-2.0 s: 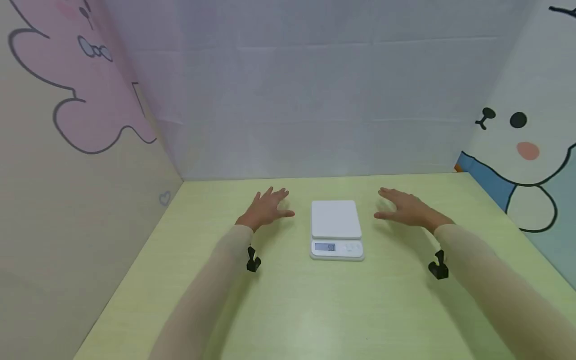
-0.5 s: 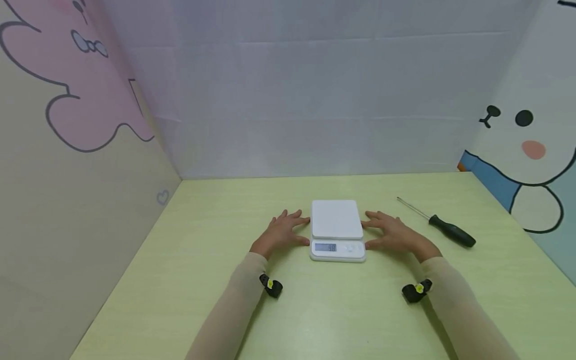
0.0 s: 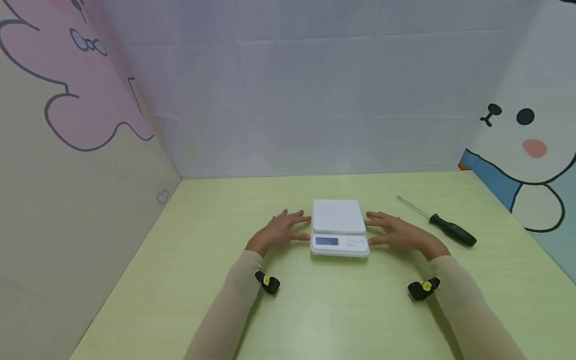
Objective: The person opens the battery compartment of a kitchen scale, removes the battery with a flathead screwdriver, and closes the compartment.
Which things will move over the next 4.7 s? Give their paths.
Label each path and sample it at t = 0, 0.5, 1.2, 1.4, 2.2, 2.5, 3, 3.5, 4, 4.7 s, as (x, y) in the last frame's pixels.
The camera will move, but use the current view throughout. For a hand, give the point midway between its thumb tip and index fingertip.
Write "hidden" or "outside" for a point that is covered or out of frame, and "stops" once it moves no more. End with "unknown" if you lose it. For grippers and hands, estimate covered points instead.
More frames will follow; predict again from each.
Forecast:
white kitchen scale: (339, 228) (340, 220) (341, 209) (340, 207) (340, 206) (339, 204) (337, 204) (338, 205) (338, 208) (338, 224)
small white battery cover: hidden hidden hidden hidden (319, 209) (320, 209) (319, 207) (321, 206) (321, 207) (322, 220)
left hand: (309, 228) (308, 222) (308, 215) (308, 213) (309, 205) (308, 201) (307, 202) (308, 204) (309, 206) (310, 222)
right hand: (364, 232) (367, 226) (369, 216) (368, 214) (365, 207) (364, 208) (362, 209) (362, 208) (362, 210) (361, 222)

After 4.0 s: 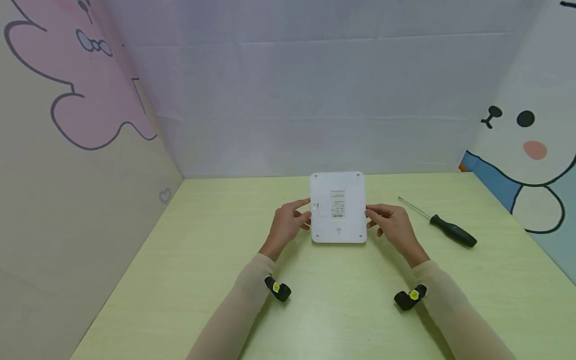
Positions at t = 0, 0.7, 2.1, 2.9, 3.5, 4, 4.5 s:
white kitchen scale: (338, 208) (339, 224) stops
small white battery cover: (322, 207) (323, 220) (323, 220) (323, 226) (327, 230) (330, 234) (335, 236)
left hand: (310, 206) (311, 222) (312, 196) (305, 205) (299, 214) (298, 220) (299, 223)
right hand: (363, 210) (362, 222) (367, 249) (374, 243) (378, 233) (372, 226) (369, 225)

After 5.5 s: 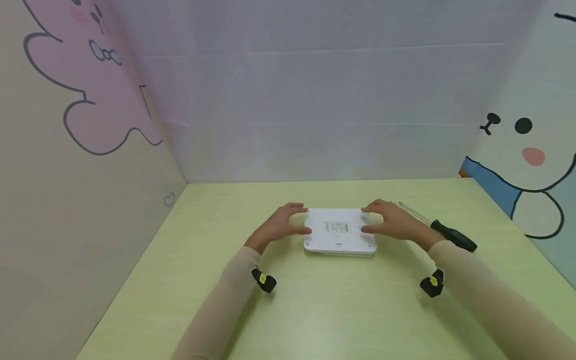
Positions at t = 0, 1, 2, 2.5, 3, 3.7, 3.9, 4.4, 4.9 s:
small white battery cover: (338, 240) (339, 240) hidden hidden (399, 238) (402, 239) stops
right hand: (360, 221) (340, 243) (340, 237) (386, 230) (403, 244) (406, 243) (418, 232) (440, 233) (441, 224)

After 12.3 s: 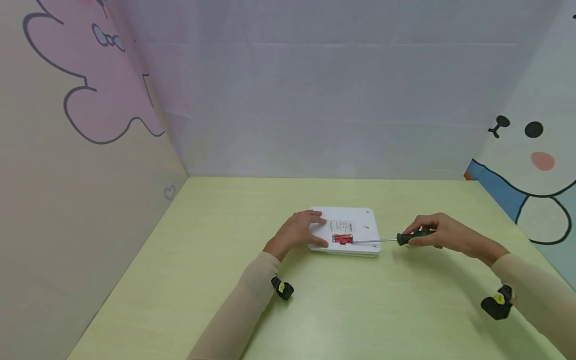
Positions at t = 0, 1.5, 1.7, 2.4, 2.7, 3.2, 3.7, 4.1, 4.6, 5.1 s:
dark-handled flathead screwdriver: (404, 239) (448, 225) (449, 229) stops
red battery: (343, 236) (343, 236) (343, 236) (343, 236) (343, 236) (343, 236) (343, 236) (343, 236) (358, 227) (398, 215)
right hand: (406, 239) (450, 227) (452, 229) (447, 220) (403, 219) (352, 235) (350, 238) (351, 238) (365, 229) (402, 219)

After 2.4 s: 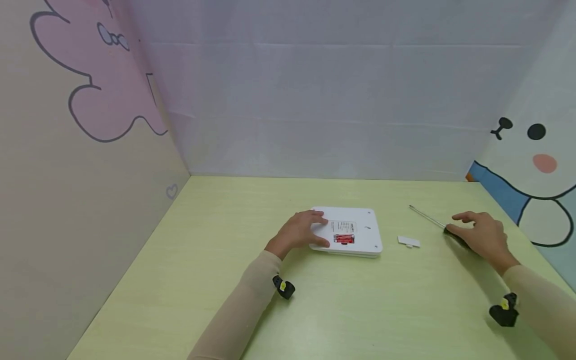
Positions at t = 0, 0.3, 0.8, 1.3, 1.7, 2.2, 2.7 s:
red battery: (344, 236) (344, 236) (344, 236) (344, 236) (344, 236) (360, 227) (399, 216)
right hand: (448, 222) (405, 220) (354, 235) (352, 238) (352, 238) (366, 229) (403, 220)

